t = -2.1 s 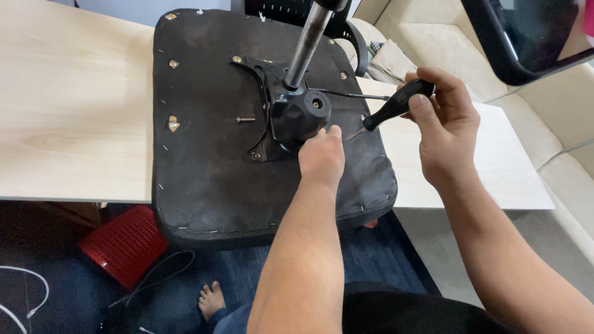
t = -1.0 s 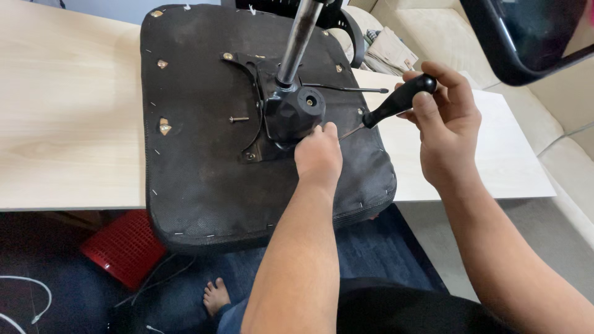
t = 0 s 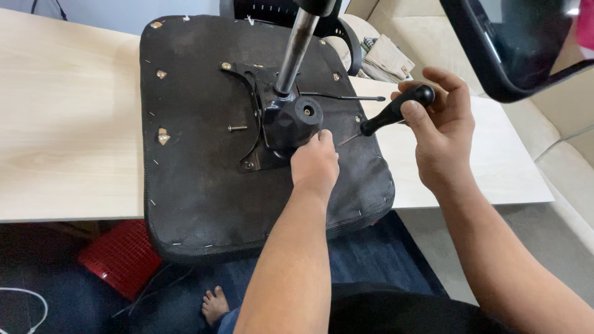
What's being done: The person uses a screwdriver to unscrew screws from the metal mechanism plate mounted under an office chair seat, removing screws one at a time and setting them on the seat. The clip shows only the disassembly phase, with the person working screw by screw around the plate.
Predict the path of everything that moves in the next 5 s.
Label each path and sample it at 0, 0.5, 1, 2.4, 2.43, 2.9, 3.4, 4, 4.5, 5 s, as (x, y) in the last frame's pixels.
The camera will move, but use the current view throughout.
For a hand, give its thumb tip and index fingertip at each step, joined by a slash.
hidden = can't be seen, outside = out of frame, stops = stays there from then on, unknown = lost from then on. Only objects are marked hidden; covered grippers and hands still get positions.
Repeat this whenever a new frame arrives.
left hand: (334, 154)/(325, 143) (326, 146)/(326, 143) (326, 149)/(326, 146) (327, 144)/(326, 141) (328, 144)/(326, 142) (333, 151)/(325, 145) (325, 147)/(327, 143) (324, 153)/(323, 142) (325, 145)/(330, 143) (322, 142)/(320, 140)
right hand: (407, 107)/(426, 75) (409, 105)/(425, 82) (402, 103)/(408, 71) (412, 103)/(418, 74) (410, 102)/(416, 75) (410, 96)/(420, 79) (405, 96)/(412, 79) (408, 98)/(410, 81) (402, 101)/(404, 81) (410, 105)/(407, 86)

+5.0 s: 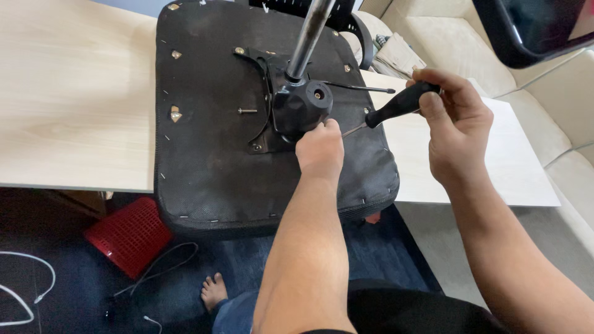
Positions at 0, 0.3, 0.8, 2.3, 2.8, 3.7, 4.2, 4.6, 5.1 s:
black-handled screwdriver: (393, 108) (396, 108) (396, 108) (401, 106) stops
left hand: (331, 133)/(329, 131) (334, 141)/(336, 136) (332, 134)/(332, 135) (341, 145)/(334, 135) (332, 134)/(334, 133) (338, 144)/(334, 135) (343, 142)/(331, 135) (331, 136)/(335, 136) (339, 144)/(330, 136)
right hand: (425, 95)/(422, 76) (423, 97)/(432, 72) (418, 99)/(425, 72) (432, 95)/(440, 71) (432, 98)/(440, 76) (433, 97)/(441, 76) (437, 95)/(441, 72) (437, 96)/(441, 74) (439, 96)/(447, 70)

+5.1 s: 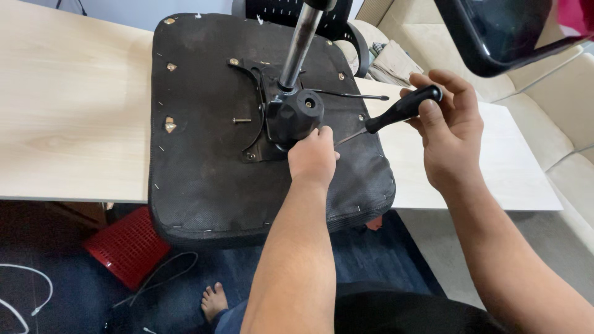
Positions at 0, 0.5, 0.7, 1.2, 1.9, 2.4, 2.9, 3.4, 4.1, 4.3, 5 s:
black-handled screwdriver: (393, 114) (392, 115) (393, 116) (399, 115) (406, 143) (393, 153) (386, 155) (380, 154) (419, 128) (417, 121) (418, 110)
silver screw: hidden hidden hidden hidden (302, 157) hidden hidden hidden (239, 150) stops
left hand: (335, 152)/(325, 144) (334, 150)/(325, 142) (336, 151)/(325, 141) (336, 150)/(325, 140) (307, 154)/(302, 149) (245, 137)/(243, 126) (252, 147)/(241, 128) (255, 149)/(259, 132) (338, 126)/(334, 111) (333, 114)/(329, 109) (337, 112)/(330, 113)
right hand: (427, 102)/(433, 77) (425, 102)/(426, 80) (425, 105)/(427, 82) (436, 103)/(441, 81) (452, 142)/(439, 143) (431, 152)/(420, 153) (429, 151)/(413, 156) (427, 149)/(411, 153) (492, 130)/(479, 131) (497, 118)/(490, 119) (480, 95)/(492, 74)

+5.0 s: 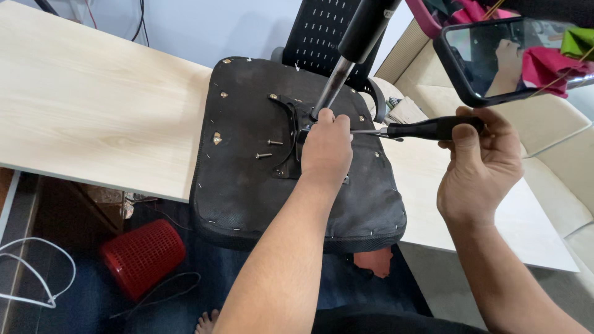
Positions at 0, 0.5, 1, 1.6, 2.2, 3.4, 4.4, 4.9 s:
black-handled screwdriver: (416, 130) (412, 138) (407, 135) (403, 137) (405, 142) (403, 136) (397, 131) (399, 130)
left hand: (349, 133)/(343, 133) (341, 139)/(343, 132) (340, 139)/(344, 132) (341, 137)/(344, 129) (345, 136)/(346, 129) (346, 131)/(346, 125) stops
right hand: (465, 119)/(475, 105) (430, 146)/(454, 124) (420, 149)/(435, 128) (409, 141)/(426, 128) (414, 155)/(439, 135) (415, 141)/(426, 127) (415, 146)/(423, 125) (419, 145)/(429, 128)

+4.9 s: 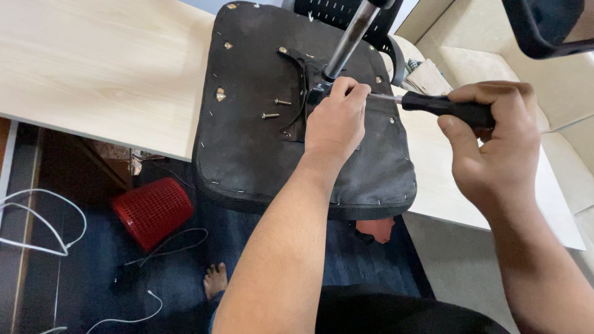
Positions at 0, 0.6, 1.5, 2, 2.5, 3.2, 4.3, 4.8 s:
black-handled screwdriver: (428, 104) (423, 101) (425, 104) (427, 104) (424, 105) (427, 96) (415, 109) (420, 106)
right hand: (449, 123)/(464, 103) (441, 109)/(457, 101) (441, 111)/(465, 100) (448, 124)/(469, 98) (442, 121)/(458, 102) (448, 112)/(464, 91) (433, 133)/(445, 111) (435, 123)/(457, 106)

